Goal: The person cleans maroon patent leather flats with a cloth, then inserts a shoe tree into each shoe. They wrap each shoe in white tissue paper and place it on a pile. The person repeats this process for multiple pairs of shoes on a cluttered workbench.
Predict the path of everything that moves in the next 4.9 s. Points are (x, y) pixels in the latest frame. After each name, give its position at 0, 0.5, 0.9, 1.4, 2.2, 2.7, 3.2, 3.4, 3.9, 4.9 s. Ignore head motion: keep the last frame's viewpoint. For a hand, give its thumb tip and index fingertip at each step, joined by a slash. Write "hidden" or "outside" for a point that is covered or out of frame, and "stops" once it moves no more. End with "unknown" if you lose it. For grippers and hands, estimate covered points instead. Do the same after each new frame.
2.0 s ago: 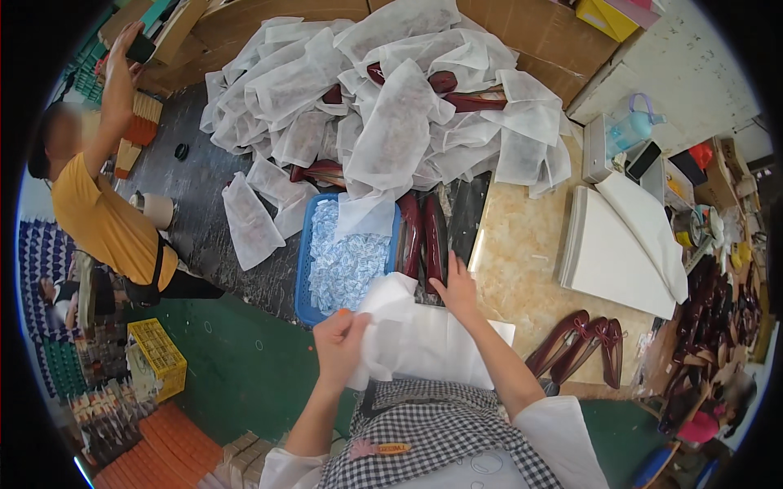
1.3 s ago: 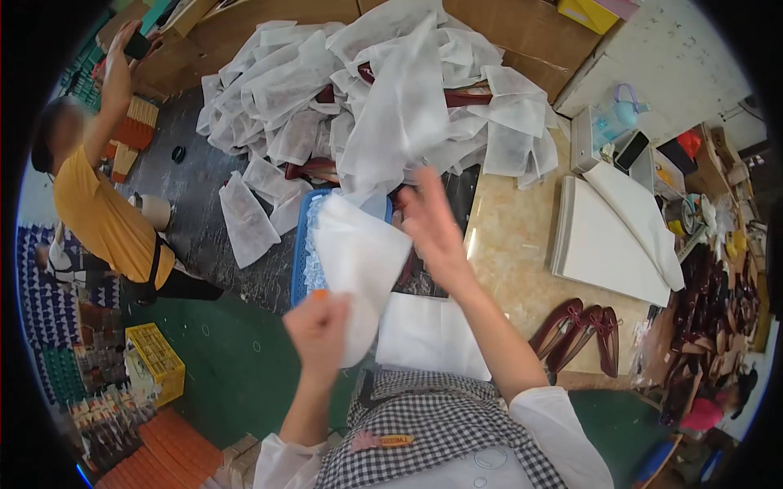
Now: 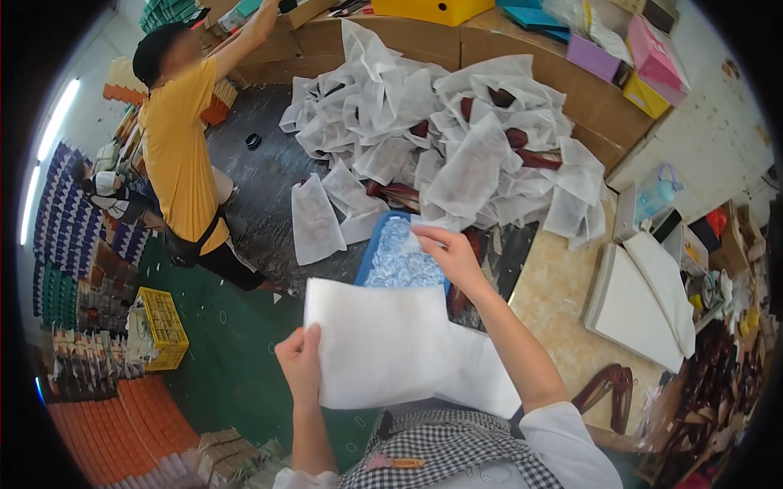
maroon patent flat: (593, 389) (593, 389) (593, 389) (593, 389) (593, 389) (593, 389) (593, 389) (599, 387) (536, 397) hidden
maroon patent flat: (621, 399) (621, 399) (621, 399) (621, 399) (621, 399) (621, 399) (621, 399) (621, 399) (621, 399) (607, 388)
maroon patent flat: (394, 196) (398, 199) (407, 174) (538, 354) (559, 363) (556, 295) hidden hidden hidden hidden
bunch of white fabric bags: (377, 342) (359, 328) (362, 328) (431, 338) (525, 326) (536, 396) (487, 328) (488, 345) (504, 346) (509, 317)
left hand: (322, 328)/(326, 344) (364, 335)/(364, 347) (372, 327)/(369, 335) (458, 355)/(446, 358) (559, 342)/(555, 338) (536, 388)/(539, 381) (484, 336)/(480, 347) (505, 348)/(493, 351) (535, 371)/(524, 374) (516, 340)/(505, 343)
right hand: (426, 241)/(424, 217) (420, 205)/(424, 194) (430, 183)/(424, 167) (543, 344)/(531, 340) (553, 388)/(569, 364) (567, 317)/(553, 306) (523, 356)/(520, 354) (567, 401)/(589, 394) (543, 422)/(544, 398) (595, 417)/(612, 395)

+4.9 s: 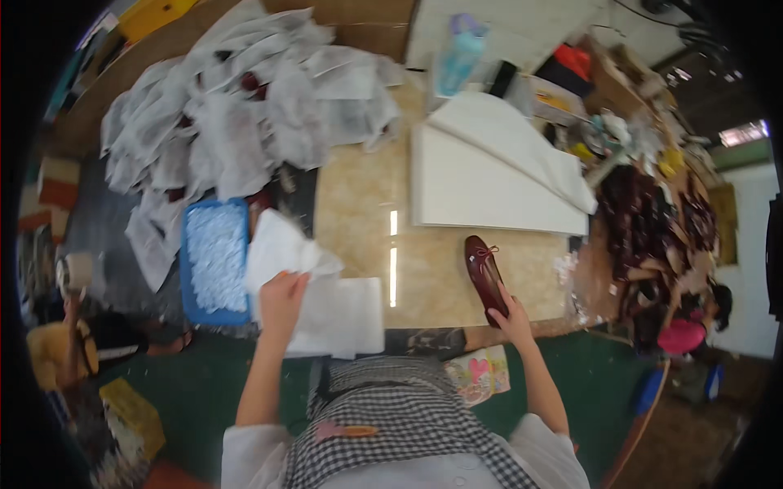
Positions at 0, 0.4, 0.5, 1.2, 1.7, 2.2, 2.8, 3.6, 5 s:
maroon patent flat: (261, 204) (261, 204) (261, 204) (272, 226) (230, 201) hidden hidden hidden hidden
maroon patent flat: (486, 280) (267, 227) (195, 209) hidden hidden hidden hidden hidden hidden
bunch of white fabric bags: (288, 257) (267, 297) (223, 322) (219, 314) (223, 301) (165, 353) (325, 300) (324, 306) (335, 305)
left hand: (306, 277)/(299, 284) (294, 333)/(294, 337) (212, 336)/(223, 351) (227, 310)/(228, 317) (234, 328)/(237, 346) (153, 347)/(167, 353) (368, 311)/(366, 314) (334, 307)/(324, 277) (401, 350)/(402, 361)
right hand: (491, 316)/(499, 285) (284, 301)/(277, 271) (222, 277)/(216, 254) (292, 252)/(296, 228) (251, 240)/(251, 224) (343, 322)/(335, 321) (381, 327)/(377, 321) (374, 338)/(371, 307) (521, 364)/(514, 370)

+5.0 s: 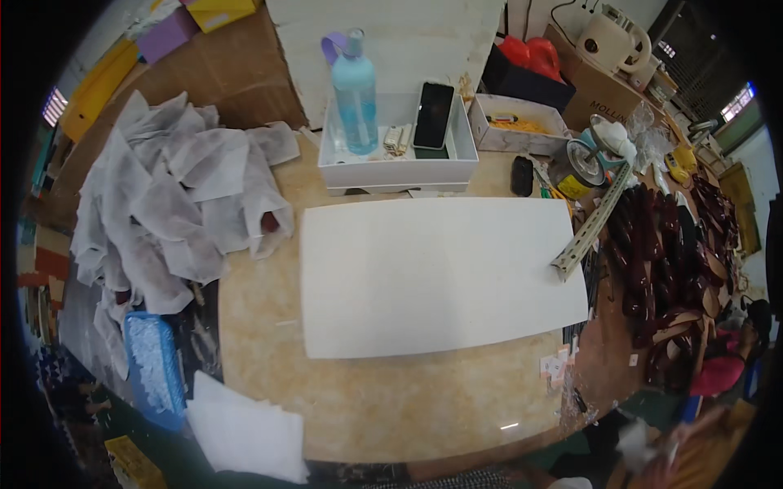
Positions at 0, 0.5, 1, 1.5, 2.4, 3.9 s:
maroon patent flat: hidden hidden hidden hidden (572, 389) (446, 444)
left hand: (351, 465)/(351, 478) (416, 417)/(408, 416) outside (583, 373)/(581, 374) (528, 406)/(517, 385) (529, 422)/(524, 417)
right hand: (517, 459)/(510, 465) (503, 440)/(500, 441) (574, 427)/(565, 421) (621, 277)/(636, 267) (595, 386)/(605, 385) (547, 400)/(534, 384)

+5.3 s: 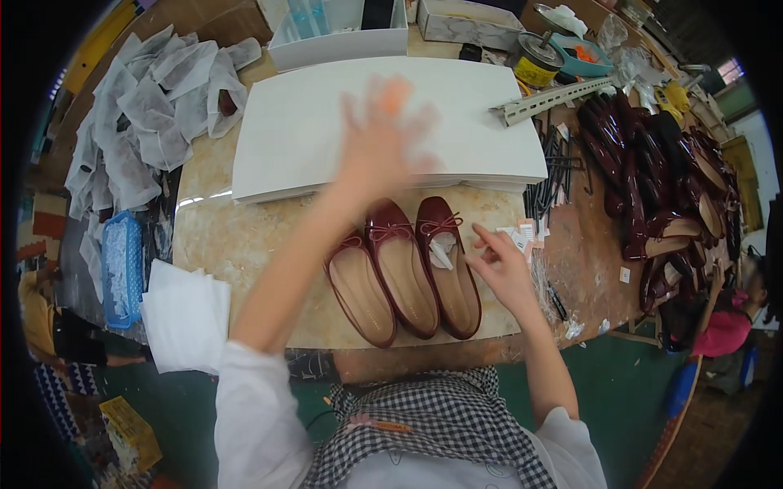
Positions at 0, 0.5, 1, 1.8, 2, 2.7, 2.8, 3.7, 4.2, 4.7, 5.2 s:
maroon patent flat: (360, 290) (360, 290) (360, 290) (360, 290) (360, 290) (360, 290) (360, 290) (360, 290) (355, 279) (346, 263) (365, 247)
white stuffing paper: hidden (453, 321) (426, 247) (388, 242) stops
white stuffing paper: hidden hidden hidden hidden (363, 123) (363, 288) (382, 241) (346, 258) (346, 258) (317, 236) (362, 218)
black shoe support stick: hidden hidden hidden hidden hidden hidden hidden hidden hidden (604, 220) (414, 267)
left hand: (423, 181)/(423, 140) (462, 345)/(474, 330) (421, 307)/(413, 301) (408, 151)/(391, 132) (386, 132)/(372, 109) (354, 283)/(357, 263) (370, 299)/(371, 294) (321, 309)/(317, 293) (322, 306)/(313, 279) (286, 288)/(332, 265) (325, 272)/(346, 245)
right hand: (470, 260)/(474, 226) (464, 288)/(449, 269) (430, 266)/(418, 236) (427, 260)/(426, 223) (460, 287)/(462, 251) (381, 306)/(361, 264) (382, 276)/(373, 249) (539, 197)/(536, 187) (558, 191)/(556, 181) (587, 239)/(589, 226) (442, 309)/(436, 285)

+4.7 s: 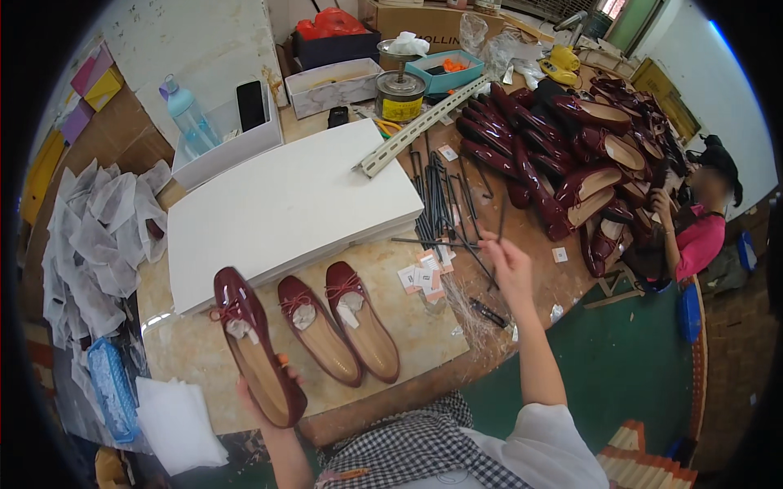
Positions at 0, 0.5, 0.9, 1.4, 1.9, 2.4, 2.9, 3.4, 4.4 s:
maroon patent flat: (258, 347) (283, 325) (276, 341) (254, 376) (232, 380) stops
maroon patent flat: (319, 331) (319, 331) (319, 331) (319, 331) (308, 343) (287, 332) (293, 339) (260, 366) (260, 366)
maroon patent flat: (362, 322) (362, 322) (362, 322) (362, 322) (362, 322) (362, 322) (362, 322) (362, 322) (286, 328)
maroon flat with sticker: hidden hidden hidden hidden hidden (418, 261) (418, 261) (464, 248) (507, 276)
white stuffing paper: (350, 308) (350, 308) (350, 308) (350, 308) (350, 308) (350, 308) (350, 308) (350, 308) (274, 313)
white stuffing paper: (303, 317) (303, 317) (303, 317) (303, 317) (296, 317) (278, 316) hidden hidden hidden
white stuffing paper: (241, 330) (272, 306) (265, 316) hidden hidden hidden hidden hidden hidden
black shoe support stick: (502, 220) (318, 335) (281, 333) hidden hidden hidden hidden hidden hidden
black shoe support stick: hidden hidden hidden hidden (470, 218) (307, 329) (299, 326) (263, 370) (263, 370)
left hand: (235, 378)/(266, 349) (260, 357)/(273, 330) (267, 376)/(267, 337) (249, 381)/(232, 369) (292, 361)/(318, 344) (275, 361)/(276, 334) (289, 375)/(292, 347) (339, 349)/(311, 317) (271, 350)/(286, 330)
right hand: (490, 246)/(489, 233) (352, 363)/(343, 344) (305, 353)/(297, 337) (433, 257)/(428, 245) (477, 232)/(475, 228) (336, 360)/(326, 342) (314, 364)/(309, 341) (475, 278)/(485, 271) (386, 353)/(374, 337)

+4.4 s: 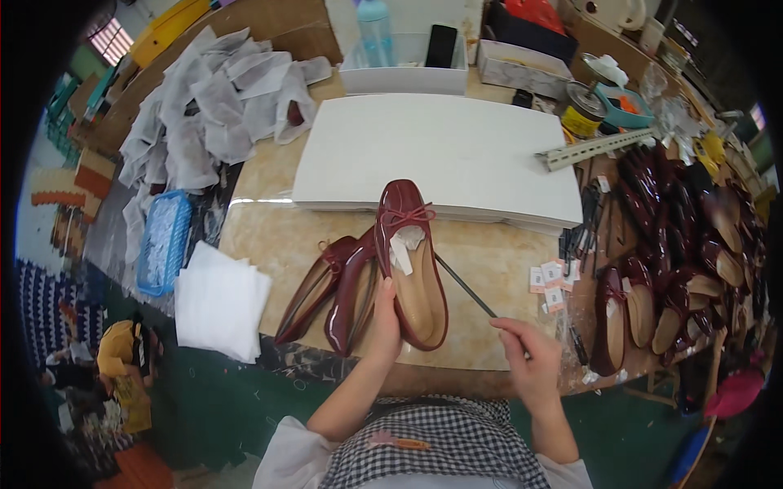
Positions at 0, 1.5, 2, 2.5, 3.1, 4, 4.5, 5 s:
maroon patent flat: (314, 289) (323, 283) (225, 179) (233, 177) (221, 225) stops
maroon patent flat: (354, 293) (363, 274) (238, 180) (240, 182) (237, 195) stops
maroon patent flat: (411, 265) (381, 319) (255, 196) (258, 200) stops
maroon patent flat: hidden hidden hidden hidden (577, 223) (359, 309) (385, 291) (385, 291)
maroon patent flat: hidden hidden hidden hidden hidden (472, 310) (475, 284) (475, 284)
white stuffing paper: hidden hidden hidden hidden hidden hidden (428, 152) (472, 350)
left hand: (380, 279)/(400, 266) (347, 317)/(344, 293) (230, 199)/(222, 186) (243, 208)/(240, 190) (522, 306)/(492, 244) (338, 315)/(336, 298) (438, 155)/(436, 130) (456, 331)/(461, 312)
right hand: (505, 334)/(503, 315) (520, 324)/(524, 301) (611, 272)/(619, 253) (626, 215)/(641, 180) (543, 291)/(546, 238) (473, 370)/(486, 372) (491, 365)/(501, 332) (488, 330)/(493, 291)

